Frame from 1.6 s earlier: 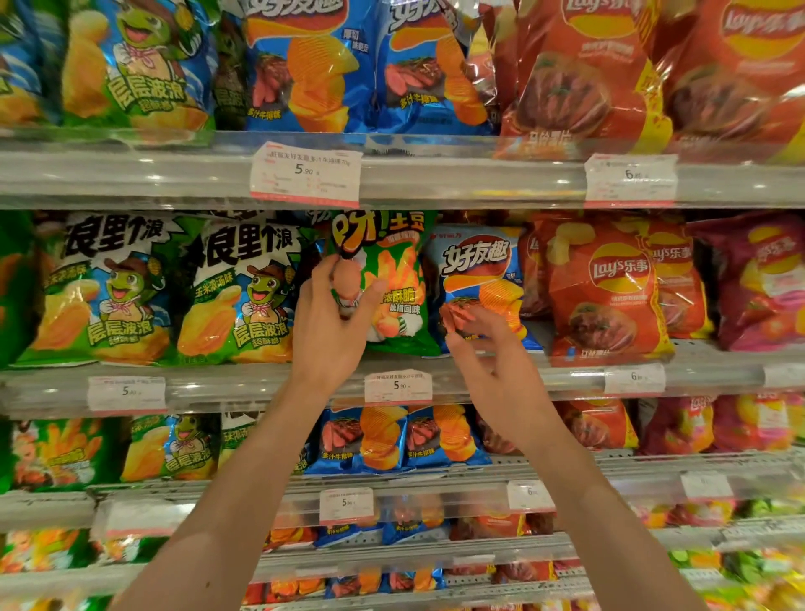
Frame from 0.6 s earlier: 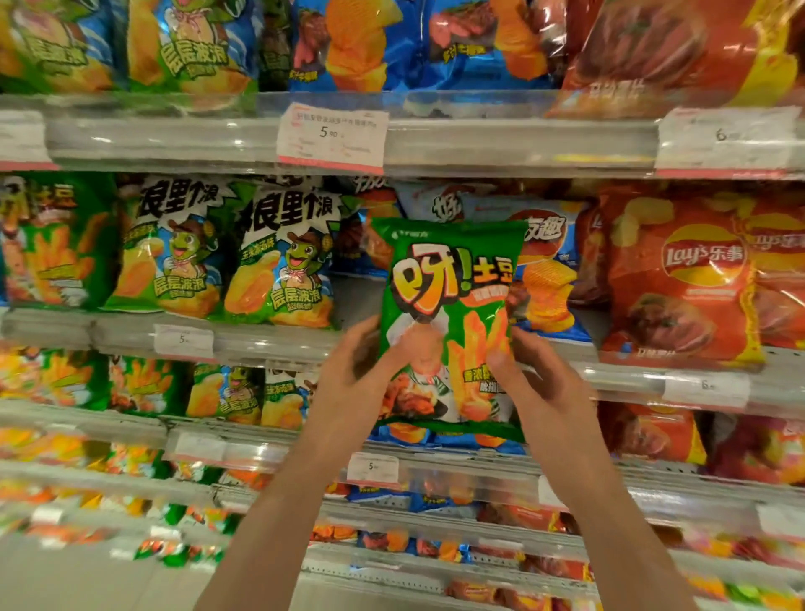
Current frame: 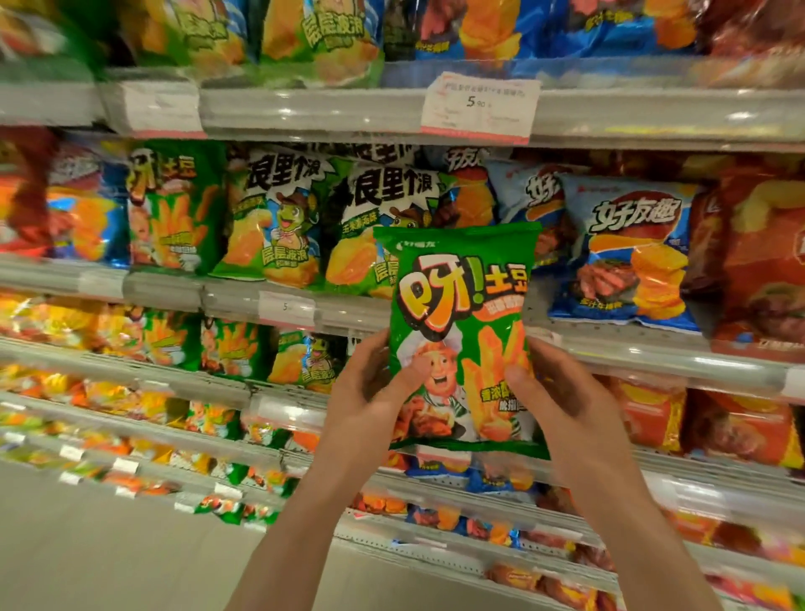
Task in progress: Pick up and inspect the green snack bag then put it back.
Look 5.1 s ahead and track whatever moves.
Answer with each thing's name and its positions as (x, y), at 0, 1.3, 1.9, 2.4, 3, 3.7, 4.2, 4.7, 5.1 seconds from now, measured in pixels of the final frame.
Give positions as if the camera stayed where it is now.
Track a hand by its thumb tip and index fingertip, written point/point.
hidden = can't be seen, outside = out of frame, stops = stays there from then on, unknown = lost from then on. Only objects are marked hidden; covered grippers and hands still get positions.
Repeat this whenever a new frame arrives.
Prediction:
green potato-stick snack bag: (462, 338) outside outside outside outside (17, 198) (59, 201) (52, 197) (52, 197)
blue steak-flavor chip bag: (88, 208) (88, 208) (88, 208) (88, 203) (96, 203) (87, 232) (113, 243) (102, 250) (39, 285)
left hand: (430, 370)/(416, 334) outside outside outside outside outside/(13, 191) (43, 203)/(54, 192) outside/(5, 212) outside/(9, 258)
right hand: (513, 373)/(512, 337) outside outside (37, 204)/(90, 191) (46, 185)/(102, 176) (51, 220)/(61, 207) (70, 235)/(105, 225) (68, 250)/(86, 239) outside/(32, 274)

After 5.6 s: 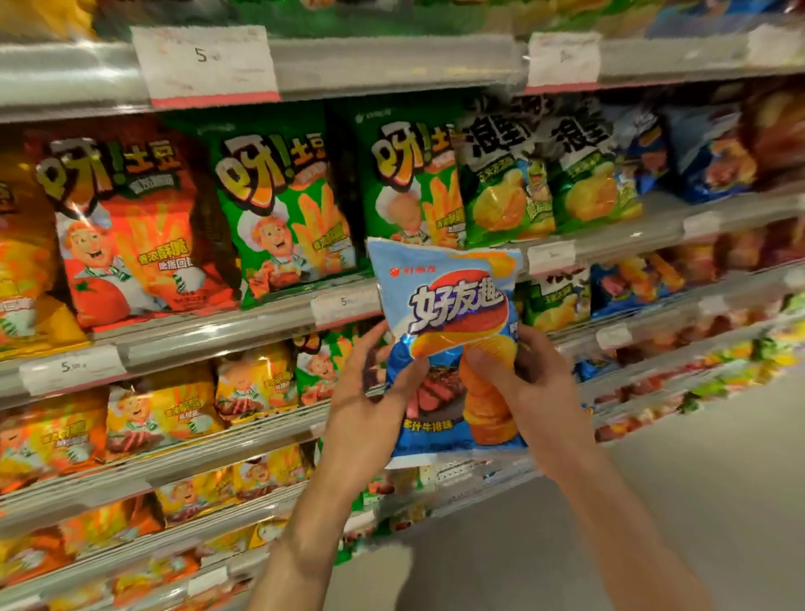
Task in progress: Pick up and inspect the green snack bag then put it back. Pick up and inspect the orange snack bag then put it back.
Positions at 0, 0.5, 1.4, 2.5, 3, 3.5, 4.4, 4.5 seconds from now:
blue steak-flavor chip bag: (453, 350) (785, 321) (709, 178) (609, 179) (604, 183) (599, 184) (590, 166) (590, 166)
left hand: (422, 360)/(396, 319) outside/(770, 276) (730, 165)/(698, 149) (690, 150)/(669, 121) (692, 157)/(669, 122) (694, 159)/(665, 125) (751, 262)/(704, 238) (746, 284)/(704, 262)
right hand: (473, 353)/(484, 330) outside (769, 159)/(782, 152) (723, 141)/(713, 126) (717, 143)/(716, 118) (706, 147)/(712, 122) (778, 266)/(747, 239) (781, 281)/(737, 261)

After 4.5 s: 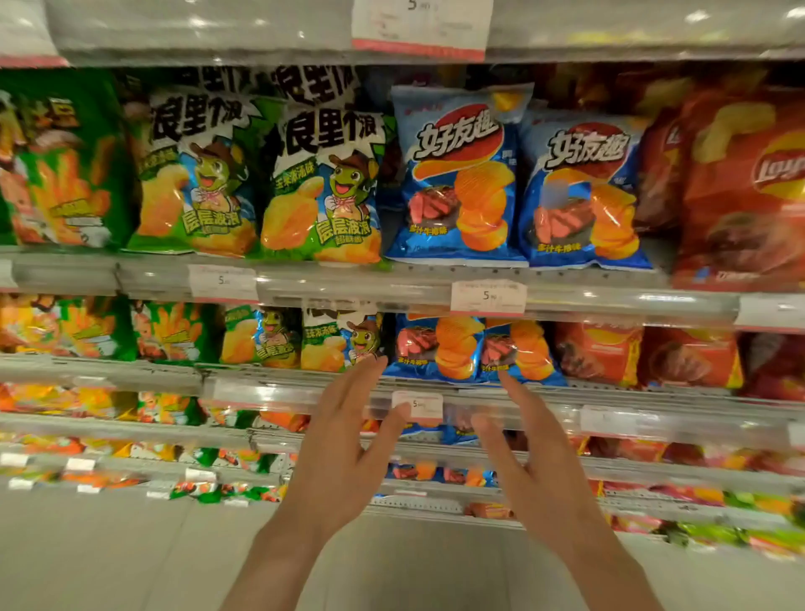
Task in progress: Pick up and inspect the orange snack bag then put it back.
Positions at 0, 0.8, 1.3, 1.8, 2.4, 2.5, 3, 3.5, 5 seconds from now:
left hand: (404, 403)/(391, 351) outside outside outside outside outside outside outside outside
right hand: (481, 421)/(497, 366) (123, 528)/(174, 466) outside outside outside outside outside outside outside

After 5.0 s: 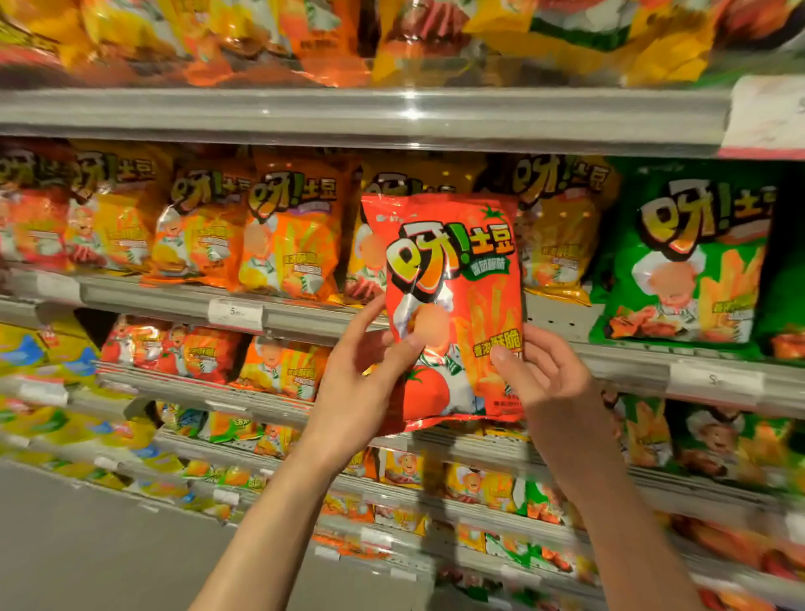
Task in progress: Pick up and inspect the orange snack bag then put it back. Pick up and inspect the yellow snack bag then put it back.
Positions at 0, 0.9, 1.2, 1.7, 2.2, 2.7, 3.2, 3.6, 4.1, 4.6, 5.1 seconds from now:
red-orange tomato snack bag: (450, 312) (16, 275) outside outside outside (14, 232) outside (48, 233) (132, 219) (147, 218) (142, 220)
yellow potato-stick snack bag: (116, 208) (116, 208) (116, 208) (116, 208) (116, 208) (111, 211) (100, 200) (132, 214) (169, 232) stops
left hand: (428, 340)/(400, 292) outside outside outside outside outside outside outside (53, 198)/(67, 188) (73, 197)/(84, 185) (91, 231)/(118, 204)
right hand: (492, 352)/(503, 322) (8, 289)/(36, 267) outside outside outside (11, 201)/(132, 206) (18, 189)/(110, 175) (52, 205)/(128, 166) (90, 223)/(171, 189) stops

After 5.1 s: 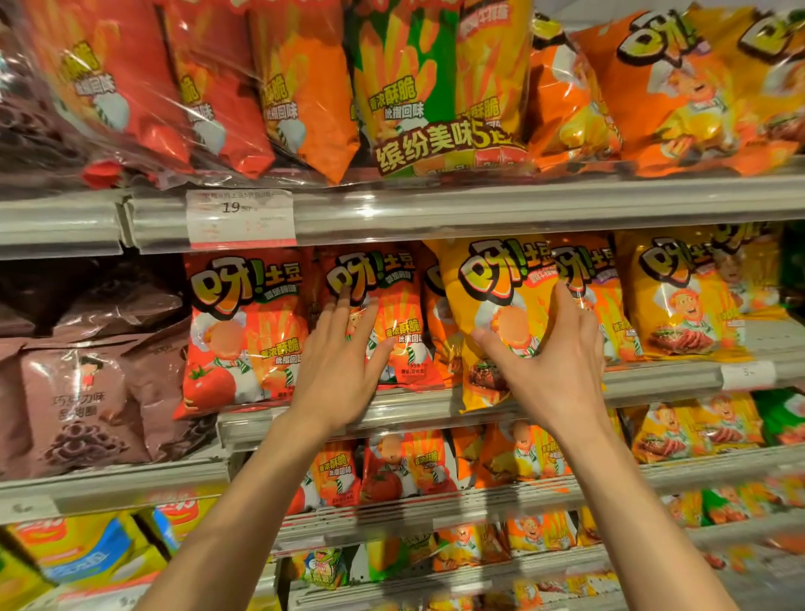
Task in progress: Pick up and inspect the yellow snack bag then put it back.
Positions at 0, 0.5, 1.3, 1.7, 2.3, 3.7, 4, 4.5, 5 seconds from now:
yellow potato-stick snack bag: (503, 321) (463, 333) (395, 432) (648, 488) outside (755, 290) stops
left hand: (391, 338)/(372, 304) (418, 314)/(414, 303) (355, 429)/(332, 371) (654, 492)/(615, 425) outside (780, 269)/(747, 264) (785, 278)/(749, 262) (739, 284)/(691, 260) (767, 287)/(738, 255)
right hand: (477, 329)/(563, 280) (452, 353)/(533, 292) (433, 436)/(439, 419) (749, 520)/(751, 497) outside outside outside (773, 291)/(767, 248) outside

